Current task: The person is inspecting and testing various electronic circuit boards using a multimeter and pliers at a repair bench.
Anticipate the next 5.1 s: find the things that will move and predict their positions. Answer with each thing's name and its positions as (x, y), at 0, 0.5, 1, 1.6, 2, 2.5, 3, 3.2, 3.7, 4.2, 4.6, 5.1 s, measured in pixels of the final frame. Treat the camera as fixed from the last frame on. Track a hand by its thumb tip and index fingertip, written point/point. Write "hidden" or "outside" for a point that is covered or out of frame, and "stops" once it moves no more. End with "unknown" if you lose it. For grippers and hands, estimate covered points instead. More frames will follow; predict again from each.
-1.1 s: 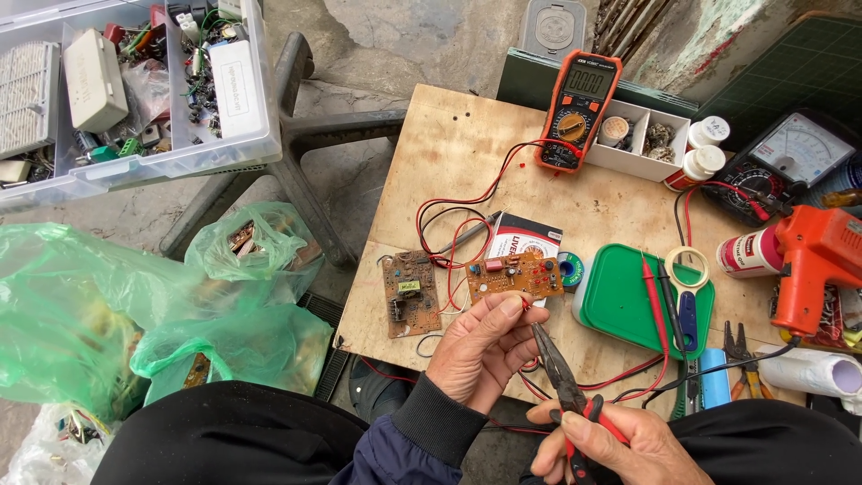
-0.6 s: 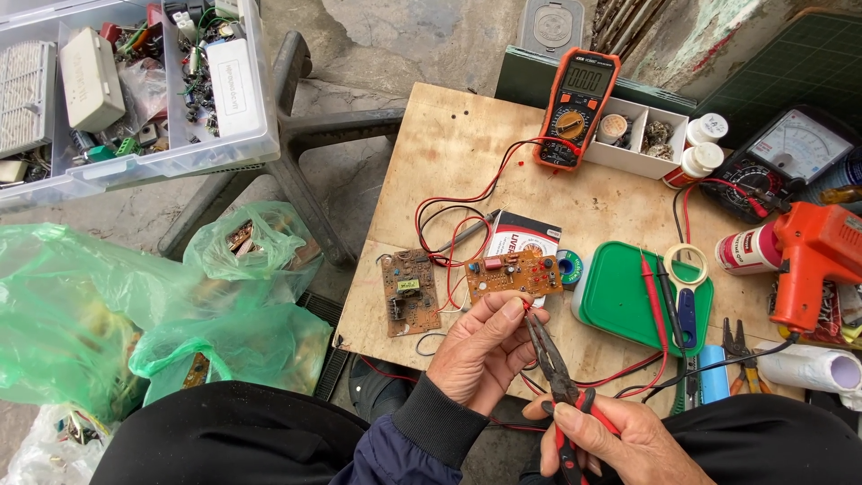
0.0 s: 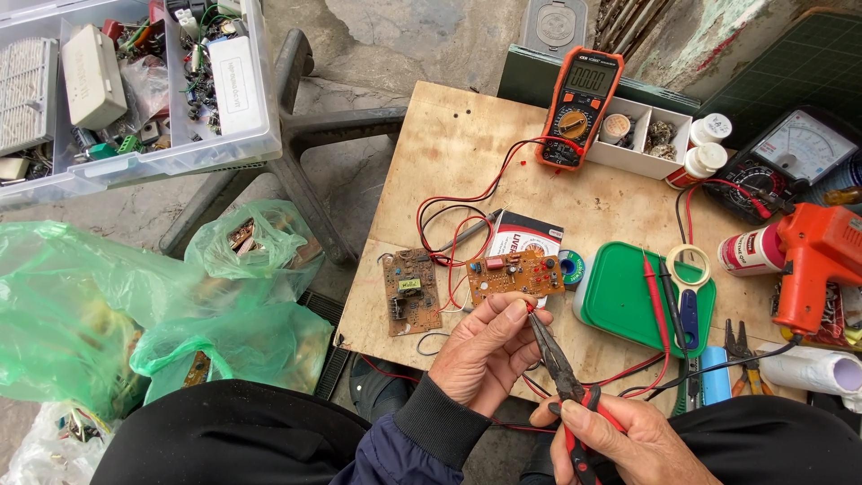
red-handled needle-nose pliers: (570, 389) (570, 389) (573, 393) (572, 392) (576, 395) (579, 399) (573, 393) (572, 391) (573, 396) (577, 400) stops
small red LED: (528, 306) (528, 305) (530, 309) (530, 310) (530, 313) (530, 318) (529, 312) (530, 310) (527, 312) (530, 317) (536, 324) (538, 320)
left hand: (519, 310)/(528, 304) (520, 311)/(529, 304) (520, 311)/(534, 306) (520, 310)/(533, 307) (521, 316)/(530, 309) (521, 318)/(530, 314) (522, 309)/(524, 310) (522, 307)/(525, 308) (518, 310)/(525, 309) (520, 314)/(530, 312) (525, 322)/(532, 321) (529, 320)/(537, 318)
right hand: (566, 410)/(531, 430) (566, 412)/(532, 426) (571, 414)/(541, 438) (572, 416)/(537, 435) (576, 418)/(545, 441) (580, 420)/(551, 447) (571, 414)/(549, 445) (570, 412)/(548, 443) (571, 419)/(532, 435) (573, 421)/(543, 445) (577, 427)/(560, 460) (580, 427)/(551, 446)

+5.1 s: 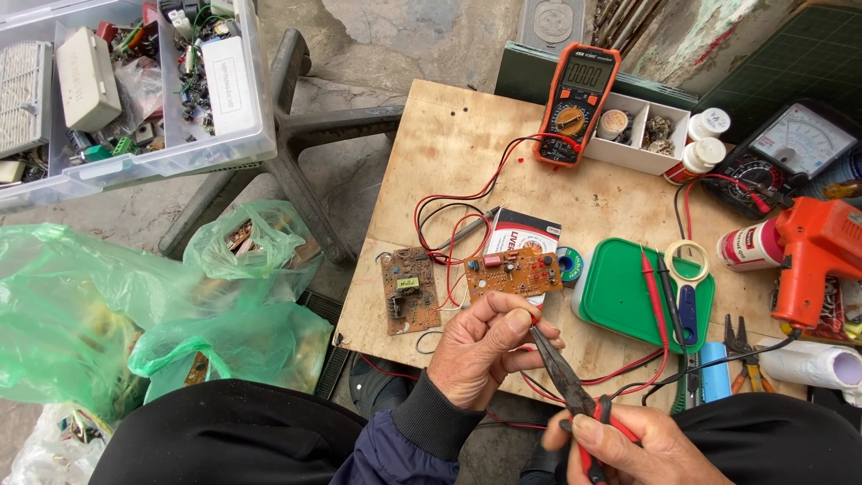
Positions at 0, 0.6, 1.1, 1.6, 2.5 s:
red-handled needle-nose pliers: (579, 401) (621, 286) stops
orange circuit board with pink capacitor: (515, 273) (515, 275) (515, 274) (511, 271) (519, 347)
left hand: (524, 320)/(532, 317) (493, 299)/(502, 287) (476, 290)/(480, 284) (486, 290)/(490, 283) (508, 310)/(510, 307)
right hand: (576, 426)/(548, 445) (608, 297)/(636, 286) (569, 285)/(563, 290) (556, 277)/(552, 277) (567, 302)/(560, 309)

